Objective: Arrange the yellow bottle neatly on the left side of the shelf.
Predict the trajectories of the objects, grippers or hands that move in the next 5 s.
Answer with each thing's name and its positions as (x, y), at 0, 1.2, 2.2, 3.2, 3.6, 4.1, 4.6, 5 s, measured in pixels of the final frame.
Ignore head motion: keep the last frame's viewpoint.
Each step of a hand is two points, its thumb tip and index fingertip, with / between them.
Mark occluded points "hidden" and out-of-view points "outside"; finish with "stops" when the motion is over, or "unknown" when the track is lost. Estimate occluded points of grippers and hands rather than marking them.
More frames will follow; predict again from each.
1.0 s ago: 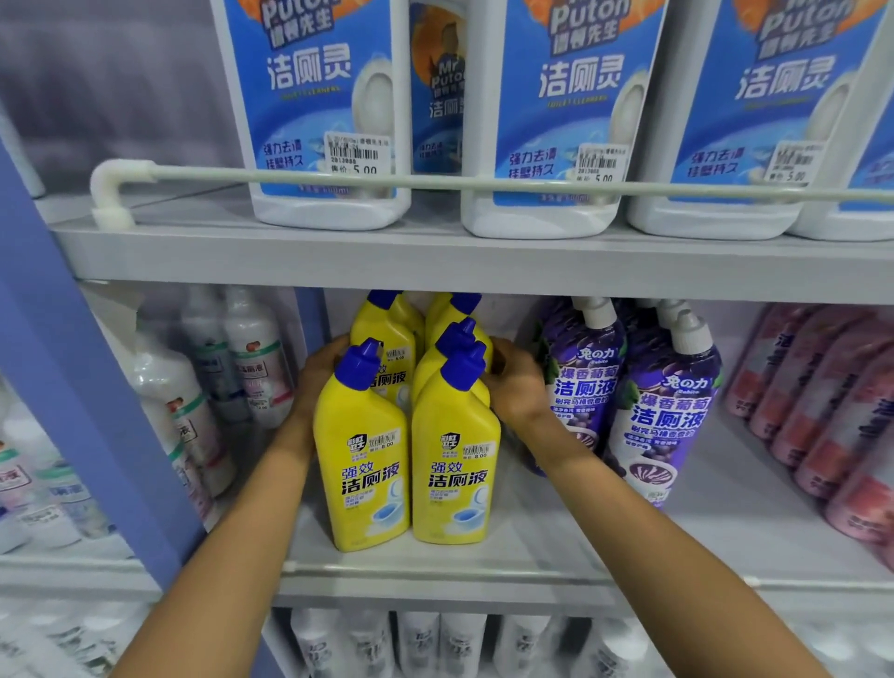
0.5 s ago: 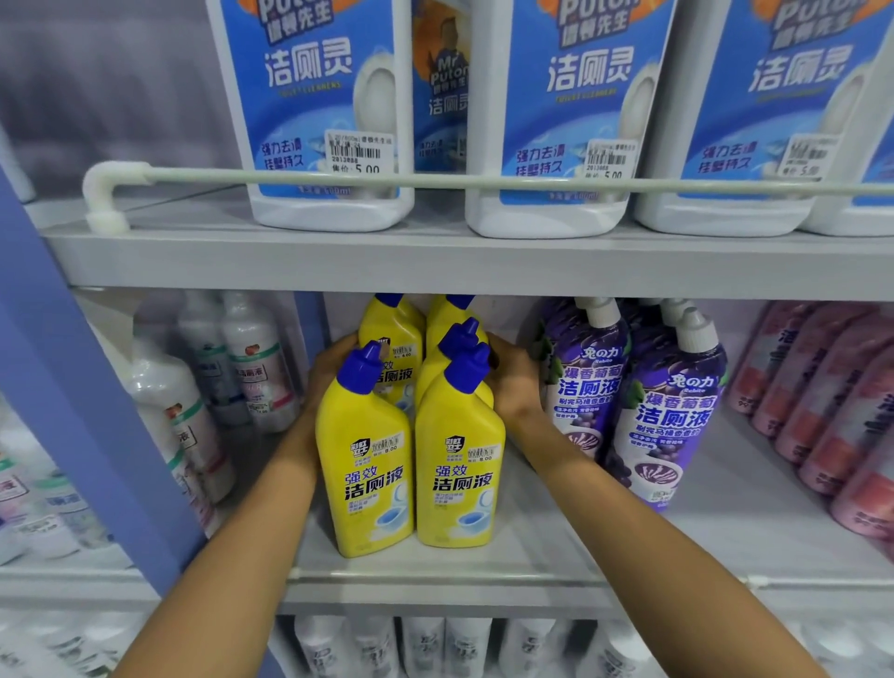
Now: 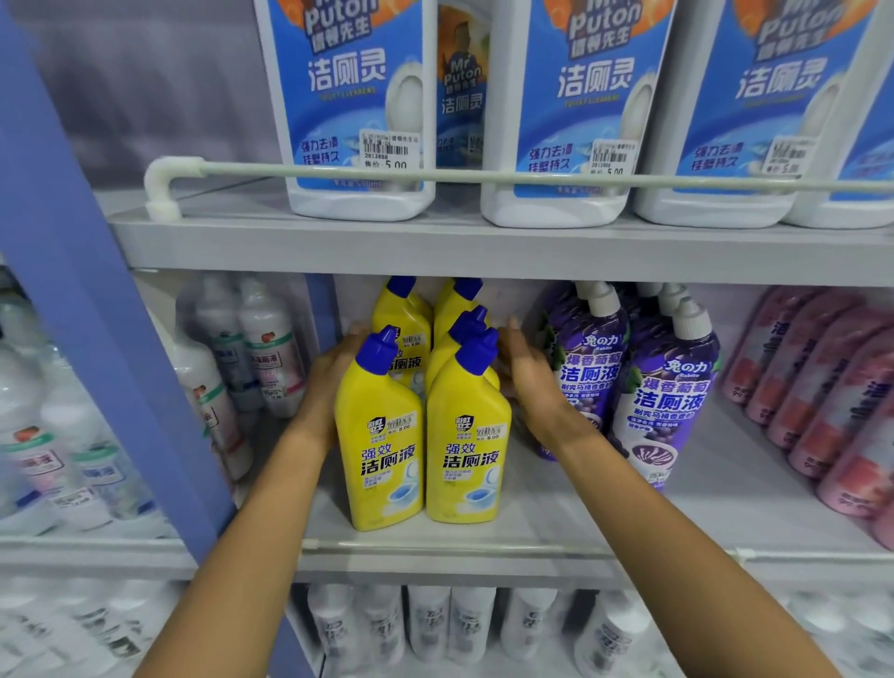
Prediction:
yellow bottle with blue cap: (380, 438) (390, 381) (392, 364) (366, 375) (366, 375) (366, 375) hidden hidden
yellow bottle with blue cap: (467, 436) (467, 436) (467, 436) (467, 436) (465, 435) (426, 419) (397, 387) (397, 386)
left hand: (389, 321)/(378, 365) (392, 356)/(381, 340) (397, 379)/(373, 339) (373, 370)/(384, 361) (446, 440)/(439, 407) (411, 432)/(402, 400) (385, 407)/(375, 377) (387, 404)/(373, 374)
right hand: (504, 315)/(478, 337) (489, 354)/(483, 342) (477, 359)/(490, 330) (515, 361)/(486, 369) (511, 411)/(492, 397) (440, 428)/(450, 394) (400, 389)/(416, 374) (402, 390)/(421, 370)

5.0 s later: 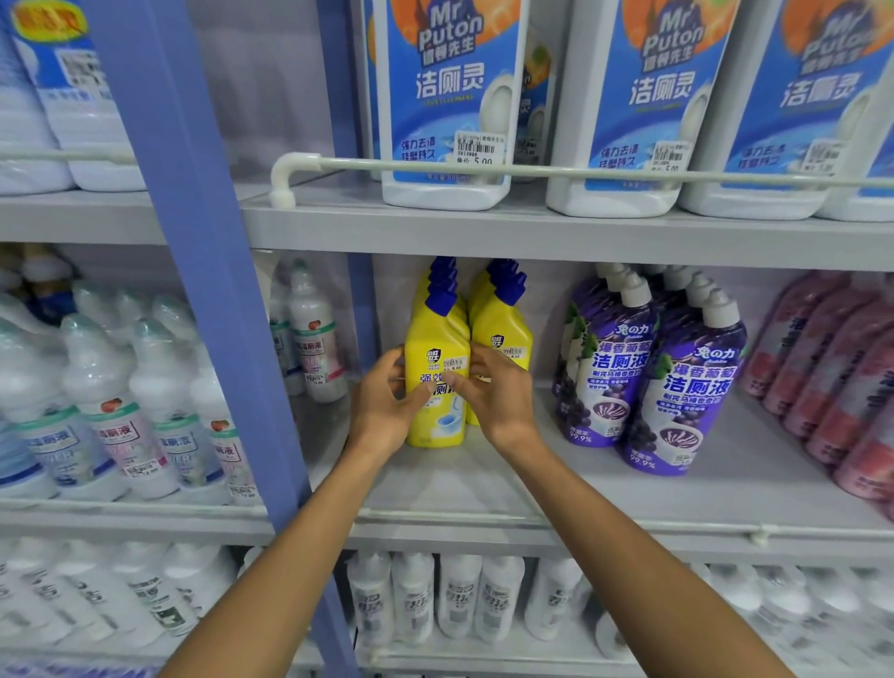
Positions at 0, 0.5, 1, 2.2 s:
yellow bottle with blue cap: (501, 344) (500, 361) (516, 360) (518, 365)
left hand: (430, 387)/(416, 360) (437, 342)/(426, 320) (458, 303)/(441, 290) (460, 339)/(434, 324)
right hand: (444, 374)/(460, 357) (509, 336)/(519, 318) (499, 294)/(509, 283) (503, 324)/(513, 314)

